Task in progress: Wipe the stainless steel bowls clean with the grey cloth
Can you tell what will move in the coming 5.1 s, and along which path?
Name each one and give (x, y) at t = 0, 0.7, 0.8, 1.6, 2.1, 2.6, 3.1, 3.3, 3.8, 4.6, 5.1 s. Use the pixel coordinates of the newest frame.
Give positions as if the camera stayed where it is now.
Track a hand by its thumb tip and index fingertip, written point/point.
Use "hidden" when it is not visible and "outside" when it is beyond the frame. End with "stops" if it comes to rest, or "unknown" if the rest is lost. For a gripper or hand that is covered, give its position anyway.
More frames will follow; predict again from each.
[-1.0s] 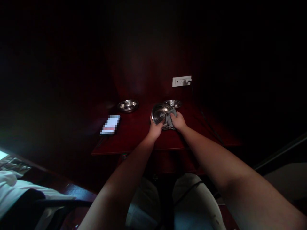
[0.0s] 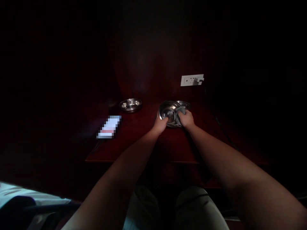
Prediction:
grey cloth: (179, 116) (176, 115) (177, 114) (176, 114) (178, 110) (180, 110) (181, 110) (180, 111) (182, 112) (180, 111) (180, 107)
left hand: (169, 119)/(164, 109) (171, 116)/(164, 106) (172, 117)/(164, 106) (167, 116)/(161, 105) (169, 116)/(164, 107) (169, 117)/(166, 107) (169, 117)/(166, 107) (169, 118)/(166, 108) (170, 119)/(167, 105) (166, 117)/(166, 108) (167, 123)/(171, 116)
right hand: (179, 112)/(178, 113) (178, 109)/(177, 110) (178, 109)/(177, 110) (175, 112)/(176, 110) (176, 109)/(179, 108) (181, 105)/(182, 108) (180, 105)/(182, 105) (186, 101)/(183, 106) (180, 105)/(181, 104) (182, 104)/(183, 106) (180, 108)/(182, 108)

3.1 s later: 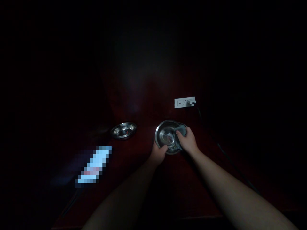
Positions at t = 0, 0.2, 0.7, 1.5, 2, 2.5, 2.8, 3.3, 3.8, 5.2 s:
stainless steel bowl: (168, 137) (169, 137) (170, 138) (168, 137) (173, 146) (169, 137) (169, 136) (165, 133) (169, 136) (169, 133)
left hand: (168, 146)/(163, 133) (167, 146)/(163, 134) (168, 148)/(163, 132) (164, 145)/(162, 134) (165, 153)/(169, 144) (168, 145)/(167, 136) (172, 147)/(171, 138) (165, 143)/(164, 138) (165, 141)/(161, 134) (163, 139)/(162, 132)
right hand: (177, 131)/(180, 130) (183, 127)/(181, 131) (177, 131)/(178, 129) (180, 130)/(181, 132) (178, 135)/(181, 134) (179, 131)/(182, 132) (178, 131)/(178, 131) (179, 134)/(179, 133) (179, 133)/(182, 133) (181, 132)/(182, 133)

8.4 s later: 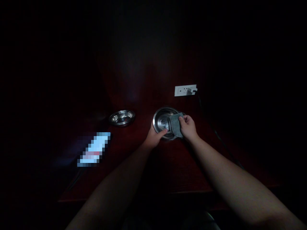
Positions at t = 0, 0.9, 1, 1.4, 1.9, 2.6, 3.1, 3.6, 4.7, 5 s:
left hand: (167, 130)/(161, 118) (165, 132)/(164, 120) (165, 132)/(164, 121) (167, 134)/(165, 121) (166, 129)/(158, 118) (166, 129)/(159, 116) (165, 129)/(158, 118) (163, 129)/(156, 116) (162, 126)/(162, 121) (164, 127)/(161, 121)

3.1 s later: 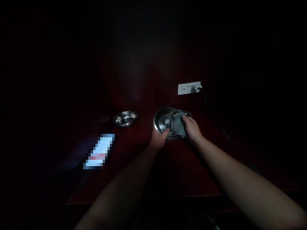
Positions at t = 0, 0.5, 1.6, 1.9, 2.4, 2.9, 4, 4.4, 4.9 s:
stainless steel bowl: (167, 123) (166, 121) (173, 126) (170, 124) (170, 124) (172, 128) stops
left hand: (169, 129)/(161, 118) (167, 130)/(159, 117) (165, 126)/(165, 121) (167, 127)/(165, 121) (167, 132)/(167, 125) (162, 123)/(170, 123) (165, 124)/(168, 122) stops
right hand: (183, 116)/(182, 121) (179, 120)/(180, 119) (183, 118)/(184, 119) (180, 120)/(181, 120) (180, 122)/(182, 121) (181, 120)/(182, 121) (180, 120)/(179, 119) (177, 124)/(179, 117) (177, 123)/(179, 119)

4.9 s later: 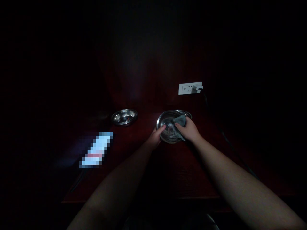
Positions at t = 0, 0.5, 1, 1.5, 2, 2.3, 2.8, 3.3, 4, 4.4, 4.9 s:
stainless steel bowl: (171, 127) (172, 127) (173, 126) (175, 126) (172, 127) (173, 128) (173, 129) (172, 129) (170, 129) (171, 129) (173, 133)
left hand: (165, 125)/(168, 122) (166, 126)/(168, 123) (168, 129)/(168, 123) (170, 133)/(170, 124) (163, 126)/(170, 125) (163, 126)/(171, 126) (163, 125)/(171, 126) (160, 123)/(171, 123) (160, 122)/(173, 121) (162, 122)/(174, 122) (162, 123)/(174, 126)
right hand: (176, 123)/(179, 119) (178, 125)/(180, 119) (178, 122)/(180, 118) (179, 121)/(181, 118) (176, 124)/(178, 119) (178, 121)/(179, 118) (184, 117)/(181, 119) (183, 116)/(183, 119) (182, 114)/(179, 119) (183, 114)/(184, 121) (187, 114)/(188, 123)

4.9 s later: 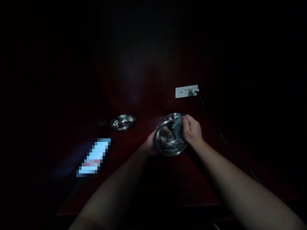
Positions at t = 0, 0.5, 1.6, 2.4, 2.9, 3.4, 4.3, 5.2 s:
stainless steel bowl: (171, 137) (172, 139) (172, 132) (174, 136) (177, 136) (177, 135) (175, 135) (169, 130)
grey cloth: (178, 128) (179, 130) (183, 127) (189, 128) (190, 129) (190, 129) (188, 128) (183, 139)
left hand: (160, 128)/(172, 130) (162, 129)/(173, 132) (158, 127)/(172, 129) (161, 133)/(176, 134) (165, 136)/(175, 135) (164, 131)/(175, 134) (162, 132)/(175, 133) (168, 136)/(158, 120)
right hand: (183, 118)/(185, 126) (185, 118)/(185, 127) (192, 118)/(187, 123) (196, 119)/(191, 127) (201, 117)/(192, 127) (203, 113)/(194, 125) (201, 113)/(192, 122) (181, 118)/(178, 121)

